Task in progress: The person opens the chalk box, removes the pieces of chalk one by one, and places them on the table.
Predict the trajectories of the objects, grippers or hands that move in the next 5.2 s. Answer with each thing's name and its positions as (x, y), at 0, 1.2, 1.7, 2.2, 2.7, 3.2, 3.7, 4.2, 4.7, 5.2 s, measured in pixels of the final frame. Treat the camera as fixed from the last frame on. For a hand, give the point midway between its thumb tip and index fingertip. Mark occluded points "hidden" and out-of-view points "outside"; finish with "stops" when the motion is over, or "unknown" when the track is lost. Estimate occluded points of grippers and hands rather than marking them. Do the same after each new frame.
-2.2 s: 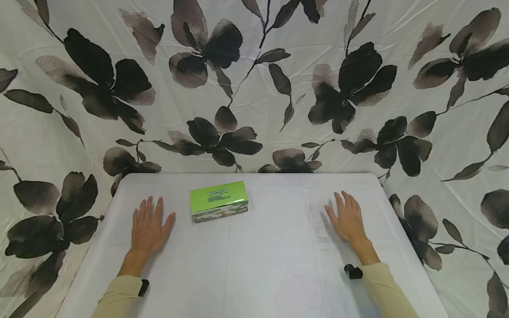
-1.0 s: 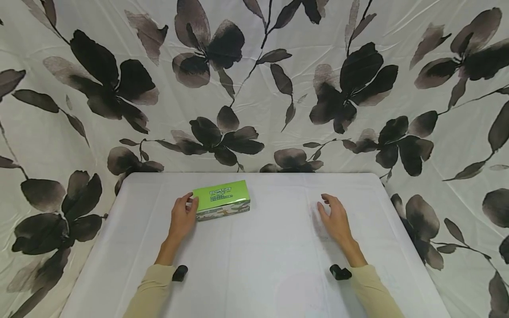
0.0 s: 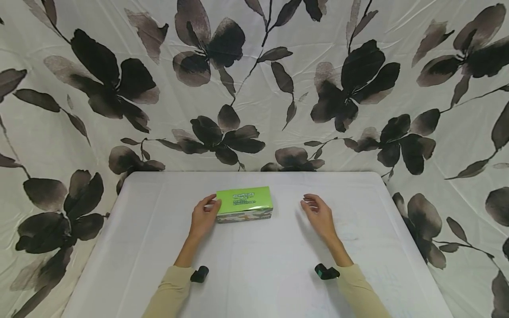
green cardboard chalk box: (244, 204) (263, 213) (262, 216) (261, 221) stops
left hand: (211, 196) (229, 204) (230, 207) (232, 218) stops
right hand: (294, 198) (278, 202) (277, 206) (277, 211) (268, 214) (260, 220) (260, 220) (260, 218) (279, 207) (282, 203)

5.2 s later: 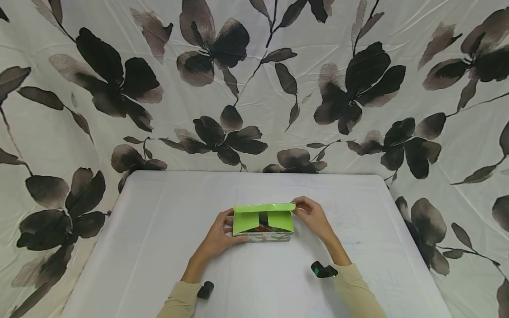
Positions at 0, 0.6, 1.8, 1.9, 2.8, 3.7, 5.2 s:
left hand: (235, 222) (235, 222) (234, 219) (234, 219) (234, 222) (225, 228) (229, 223)
right hand: (283, 205) (279, 199) (283, 206) (283, 208) (278, 222) (290, 225) (285, 234)

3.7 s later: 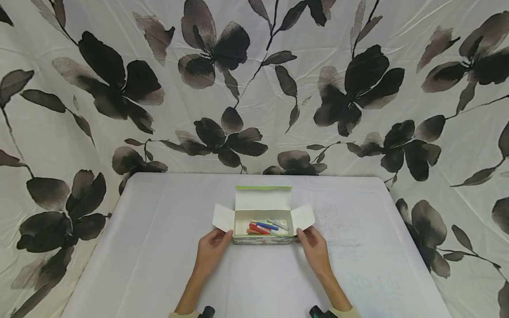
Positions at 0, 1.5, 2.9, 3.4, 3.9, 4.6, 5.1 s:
left hand: (225, 230) (230, 225) (229, 213) stops
right hand: (290, 227) (286, 235) (264, 223) (256, 221) (254, 224) stops

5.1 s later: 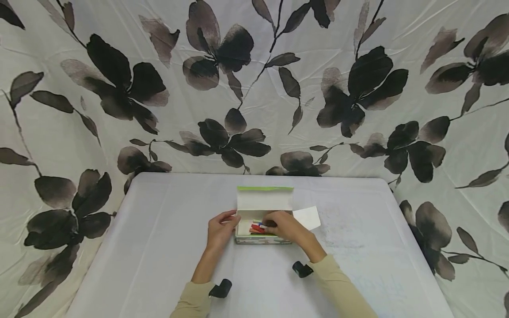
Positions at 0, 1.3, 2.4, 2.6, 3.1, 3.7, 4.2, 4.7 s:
white chalk stick: (267, 223) (310, 196) (325, 211) stops
right hand: (256, 227) (302, 188) (318, 203) (317, 205) (319, 205) (312, 191) (290, 194) (268, 212)

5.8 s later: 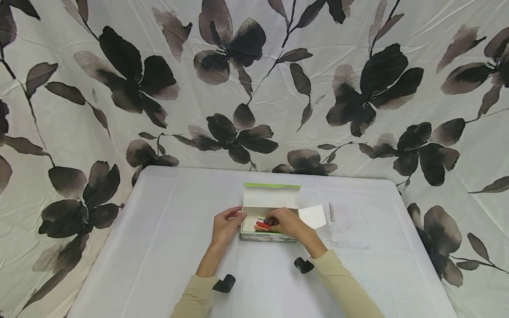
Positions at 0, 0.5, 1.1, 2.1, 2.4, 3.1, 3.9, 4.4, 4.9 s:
red chalk stick: (266, 226) (268, 224) (287, 206) (326, 191) (334, 196) (341, 211) stops
right hand: (259, 225) (263, 223) (278, 206) (318, 188) (324, 193) (332, 207) (331, 203) (321, 192) (299, 193)

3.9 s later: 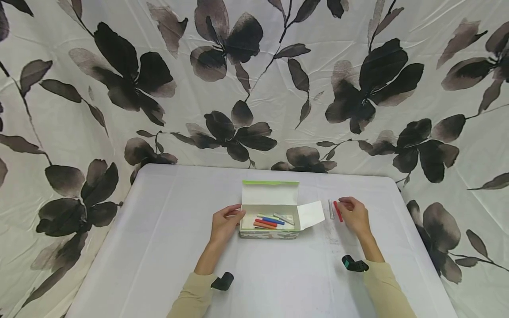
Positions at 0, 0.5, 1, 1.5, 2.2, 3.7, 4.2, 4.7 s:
blue chalk stick: (273, 220) (273, 220) (273, 220) (273, 220) (271, 219) (286, 208) (314, 192) (335, 194)
right hand: (331, 201) (320, 190) (298, 191) (276, 204) (264, 218) (278, 209) (307, 191) (327, 193)

